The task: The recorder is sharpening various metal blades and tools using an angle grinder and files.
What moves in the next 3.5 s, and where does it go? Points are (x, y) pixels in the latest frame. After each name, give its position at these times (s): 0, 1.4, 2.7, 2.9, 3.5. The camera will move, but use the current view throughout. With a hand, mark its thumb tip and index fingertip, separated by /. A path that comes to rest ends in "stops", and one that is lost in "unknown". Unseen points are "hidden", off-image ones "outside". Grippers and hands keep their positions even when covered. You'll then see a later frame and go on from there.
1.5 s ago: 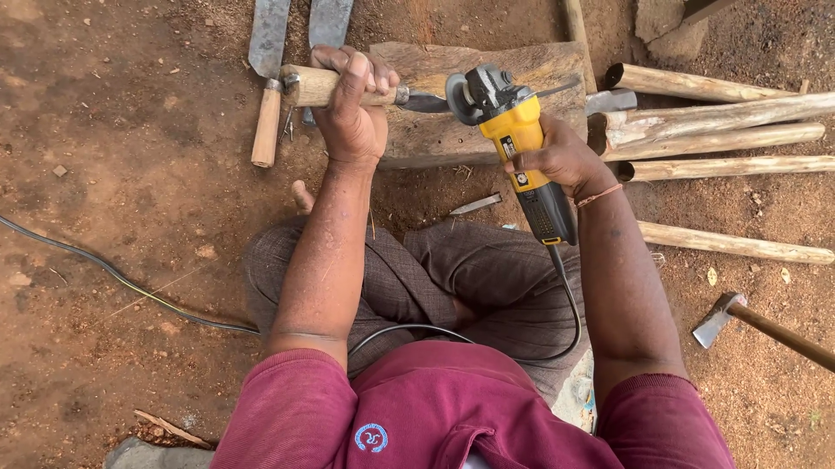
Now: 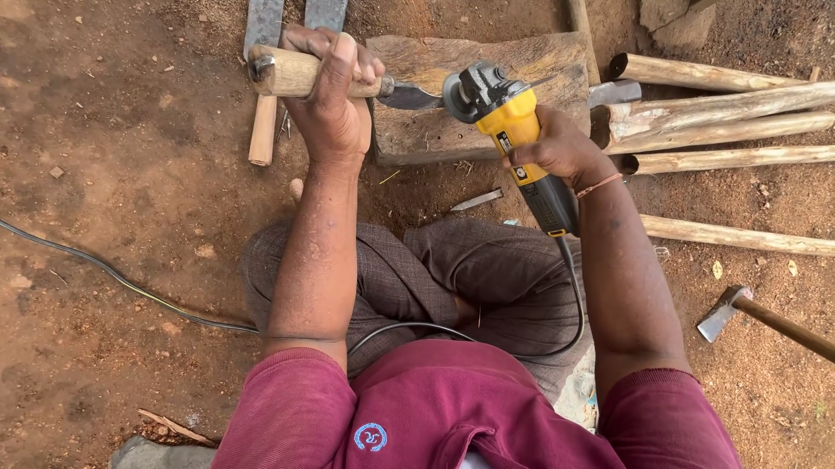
curved sickle with wooden handle: (411, 96) (405, 100) (439, 83) (437, 85) (447, 82)
left hand: (345, 50)/(324, 54) (362, 44)/(338, 57) outside (431, 1)/(422, 3) (453, 1)/(437, 12)
right hand: (506, 165)/(508, 127) (511, 162)/(528, 120) (499, 154)/(504, 119) (503, 157)/(511, 119) (509, 150)/(523, 113)

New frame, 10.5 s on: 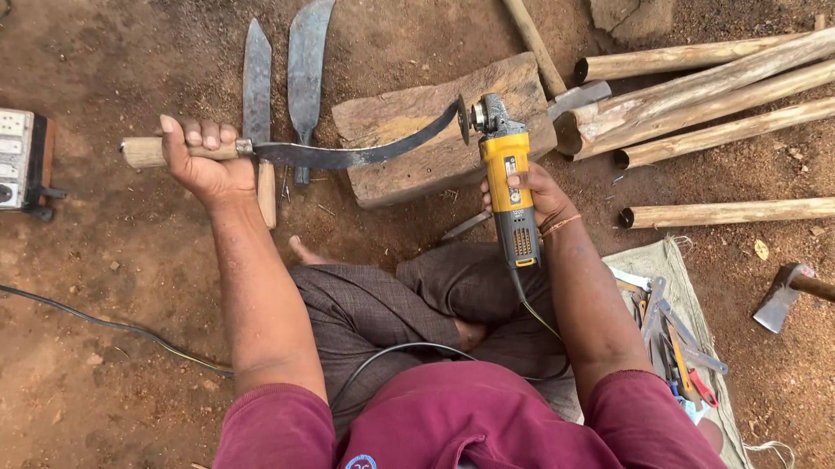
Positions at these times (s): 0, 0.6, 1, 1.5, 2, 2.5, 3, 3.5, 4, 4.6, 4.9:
curved sickle with wooden handle: (317, 156) (312, 161) (313, 159) (311, 162) (318, 162) (319, 159) (322, 153) (387, 135) (422, 117) (435, 104) (437, 114)
yellow corded angle grinder: (508, 176) (511, 178) (509, 177) (494, 184) (476, 174) (487, 156) (503, 166) (592, 191) (635, 230) (612, 198) (613, 200)
left hand: (165, 119)/(185, 143) (161, 123)/(179, 143) (163, 121)/(178, 142) (169, 123)/(186, 147) (172, 124)/(189, 145) (176, 122)/(189, 142) (174, 115)/(189, 136) (278, 113)/(283, 108) (303, 136)/(323, 150) (336, 131)/(345, 143) (342, 141)/(350, 151)
right hand: (510, 181)/(489, 163) (513, 185)/(490, 168) (510, 183)/(487, 166) (491, 190)/(476, 173) (460, 184)/(474, 159) (469, 172)/(482, 144) (493, 173)/(489, 153) (588, 199)/(575, 177) (636, 231)/(615, 214) (616, 195)/(589, 191) (616, 198)/(587, 193)

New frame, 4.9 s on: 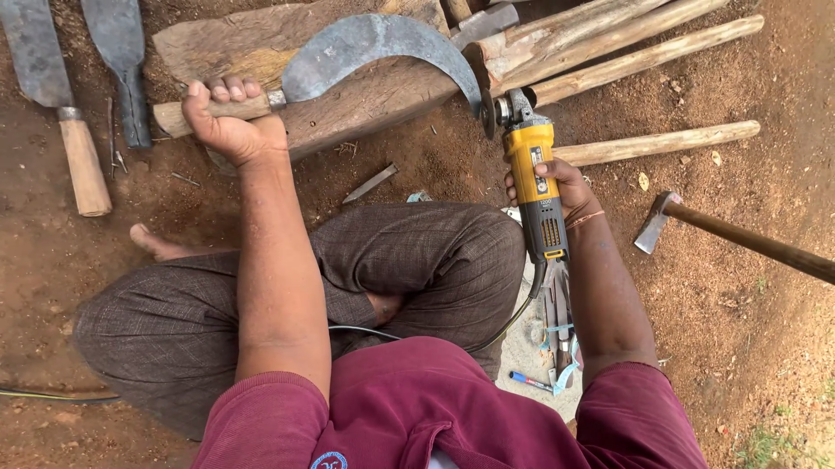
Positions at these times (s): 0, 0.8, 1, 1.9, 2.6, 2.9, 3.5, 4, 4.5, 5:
curved sickle with wooden handle: (333, 51) (374, 67) (363, 62) (363, 70) (354, 65) (354, 66) (356, 67) (364, 68) (365, 69) (364, 75)
yellow corded angle grinder: (534, 169) (684, 195) (627, 196) (538, 182) (531, 187) (523, 185) stops
left hand: (192, 85)/(209, 99) (199, 108)/(274, 101) (302, 153)/(298, 141) (279, 155)/(264, 128) (268, 159)/(261, 136) (269, 161)/(260, 132) (276, 168)/(265, 144) (285, 176)/(274, 154) stops
right hand: (538, 169)/(508, 158) (661, 201)/(663, 170) (615, 205)/(617, 171) (525, 194)/(525, 168) (531, 194)/(512, 172) (521, 191)/(503, 169) (518, 189)/(500, 166) (517, 186)/(500, 164) (519, 185)/(503, 164) (513, 188)/(502, 168)

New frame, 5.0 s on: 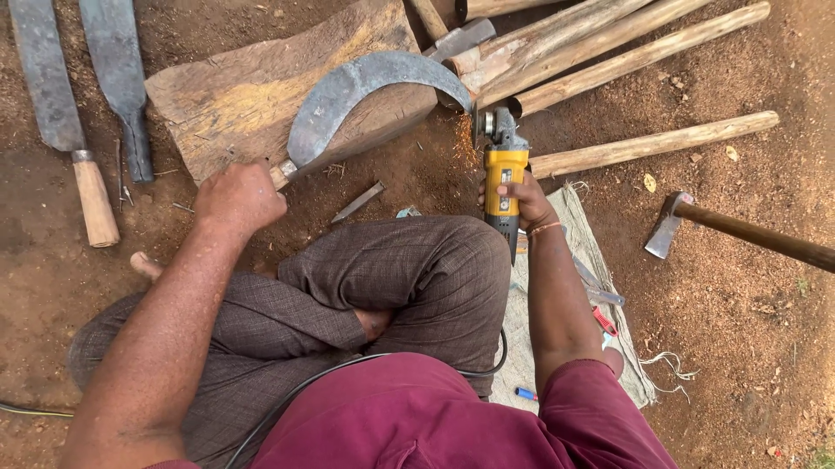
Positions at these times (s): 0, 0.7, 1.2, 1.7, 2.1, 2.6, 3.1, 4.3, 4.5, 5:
curved sickle with wooden handle: (333, 94) (331, 96) (379, 202) (388, 215) (390, 212) (372, 206) (324, 116) stops
yellow corded angle grinder: (504, 181) (515, 182) (533, 159) (480, 137) (490, 140) (537, 120) (528, 171) (505, 171) stops
left hand: (268, 203)/(259, 183) (274, 211)/(263, 194) (307, 281)/(308, 280) (314, 284)/(313, 292) (314, 285)/(320, 291) (314, 301)/(314, 294) (268, 217)/(263, 202) (277, 228)/(271, 215) (280, 226)/(273, 215) (284, 225)/(277, 213)
right hand: (497, 189)/(487, 170) (497, 200)/(517, 172) (506, 177)/(532, 143) (467, 155)/(480, 118) (474, 160)/(480, 121) (521, 146)/(519, 104) (519, 181)/(513, 159) (502, 178)/(484, 160) stops

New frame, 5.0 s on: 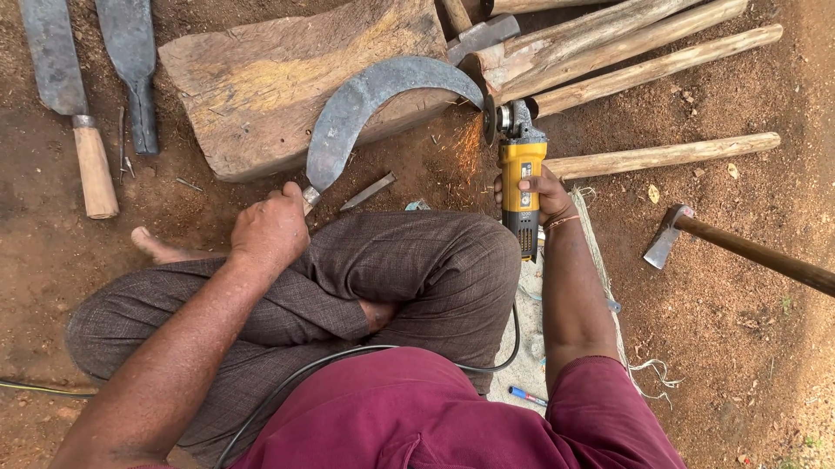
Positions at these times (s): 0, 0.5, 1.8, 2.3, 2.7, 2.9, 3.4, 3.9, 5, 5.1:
curved sickle with wooden handle: (344, 111) (346, 108) (332, 112) (351, 113) (347, 110) (348, 107) (394, 188) (391, 192) (321, 83) (318, 84)
yellow corded angle grinder: (522, 176) (522, 178) (523, 179) (538, 160) (529, 177) (544, 194) (533, 144) (483, 92) (541, 186) (533, 189)
left hand: (290, 217)/(283, 204) (290, 216)/(285, 204) (296, 236)/(281, 220) (289, 221)/(286, 203) (292, 219)/(285, 202) (299, 222)/(288, 199) (335, 270)/(330, 255) (339, 277)/(332, 263) (257, 189)/(259, 157) (245, 194)/(252, 156)
right hand: (518, 184)/(501, 163) (518, 185)/(501, 164) (511, 198)/(518, 172) (529, 176)/(534, 147) (516, 196)/(522, 164) (529, 209)/(536, 178) (517, 163)/(533, 126) (470, 124)/(484, 80) (538, 185)/(521, 163) (534, 185)/(516, 164)

